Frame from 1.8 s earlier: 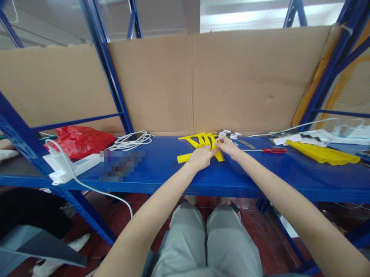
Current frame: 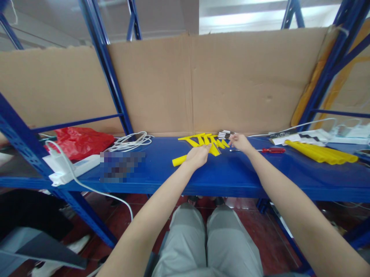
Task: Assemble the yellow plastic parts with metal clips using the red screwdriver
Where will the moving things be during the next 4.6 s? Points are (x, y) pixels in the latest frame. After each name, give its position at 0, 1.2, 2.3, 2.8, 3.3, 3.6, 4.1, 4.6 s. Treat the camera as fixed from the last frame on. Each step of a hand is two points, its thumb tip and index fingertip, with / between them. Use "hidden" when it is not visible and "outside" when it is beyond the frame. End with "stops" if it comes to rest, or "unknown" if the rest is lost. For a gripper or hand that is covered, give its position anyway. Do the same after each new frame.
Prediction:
yellow plastic T-shaped scraper handle: (195, 156) (197, 158) (200, 145) (199, 154) stops
left hand: (205, 152)/(210, 145) (208, 156)/(215, 150) (210, 135)/(209, 138) (208, 150)/(209, 148) stops
right hand: (229, 142)/(226, 141) (239, 147)/(236, 148) (231, 142)/(227, 142) (218, 146)/(217, 148) (215, 148)/(215, 150) (214, 148)/(216, 148) stops

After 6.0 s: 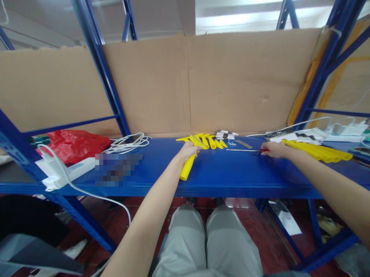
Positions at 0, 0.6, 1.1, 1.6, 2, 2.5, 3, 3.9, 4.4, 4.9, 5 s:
red-handled screwdriver: (259, 151) (246, 127) (240, 143) (238, 144) (238, 144) (238, 145) stops
right hand: (262, 152)/(262, 153) (249, 131)/(250, 128) (243, 143)/(242, 141) (241, 144)/(240, 143) (241, 144)/(240, 143) (241, 145)/(239, 143) (241, 145)/(239, 143) (241, 145)/(239, 144) stops

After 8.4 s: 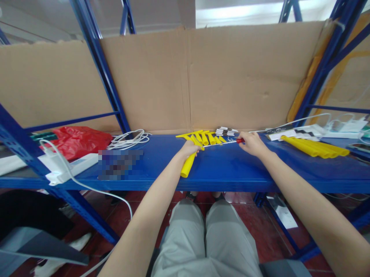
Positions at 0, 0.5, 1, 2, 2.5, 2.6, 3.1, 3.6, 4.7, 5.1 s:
red-handled screwdriver: (236, 142) (234, 140) (234, 140) (230, 136) (228, 127) (229, 128) (228, 135) stops
right hand: (240, 142)/(238, 141) (239, 138)/(236, 139) (239, 138)/(237, 134) (239, 137)/(239, 131) (232, 121)/(236, 119) (232, 119)/(237, 119) (237, 124)/(243, 127) stops

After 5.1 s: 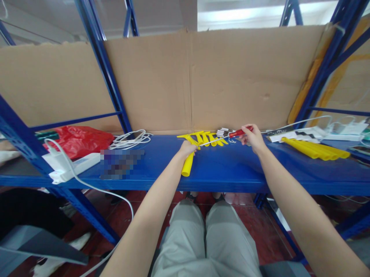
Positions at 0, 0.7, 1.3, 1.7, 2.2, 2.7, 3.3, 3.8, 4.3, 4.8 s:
right hand: (238, 124)/(244, 127) (243, 120)/(244, 126) (241, 121)/(247, 130) (242, 121)/(242, 126) (241, 123)/(240, 125) (239, 122)/(244, 129) (242, 123)/(242, 125) (240, 124)/(244, 130) (242, 123)/(246, 126) (246, 119)/(245, 126)

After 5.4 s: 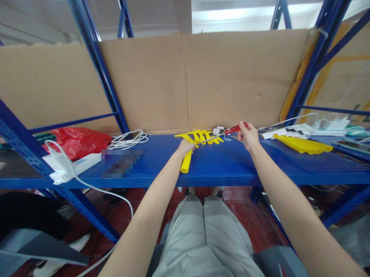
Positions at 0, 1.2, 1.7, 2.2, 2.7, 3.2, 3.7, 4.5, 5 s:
yellow plastic T-shaped scraper handle: (188, 154) (188, 154) (188, 154) (188, 154) (188, 154) (188, 154) (188, 154) (194, 148) (194, 150)
red-handled screwdriver: (225, 133) (224, 134) (225, 134) (225, 134) (226, 135) (226, 136) (233, 140) (231, 146) (232, 147)
left hand: (197, 148)/(196, 146) (194, 147)/(195, 146) (195, 147)/(196, 145) (195, 147)/(195, 146) (195, 147)/(196, 144) (196, 147)/(197, 145) (196, 146)/(198, 144) (201, 149)/(207, 141) (200, 149)/(206, 143)
right hand: (238, 120)/(241, 127) (232, 123)/(237, 131) (232, 123)/(237, 129) (233, 124)/(238, 132) (234, 127)/(237, 132) (237, 127)/(238, 131) (242, 132)/(244, 135) (239, 143)/(241, 141) (230, 139)/(225, 139)

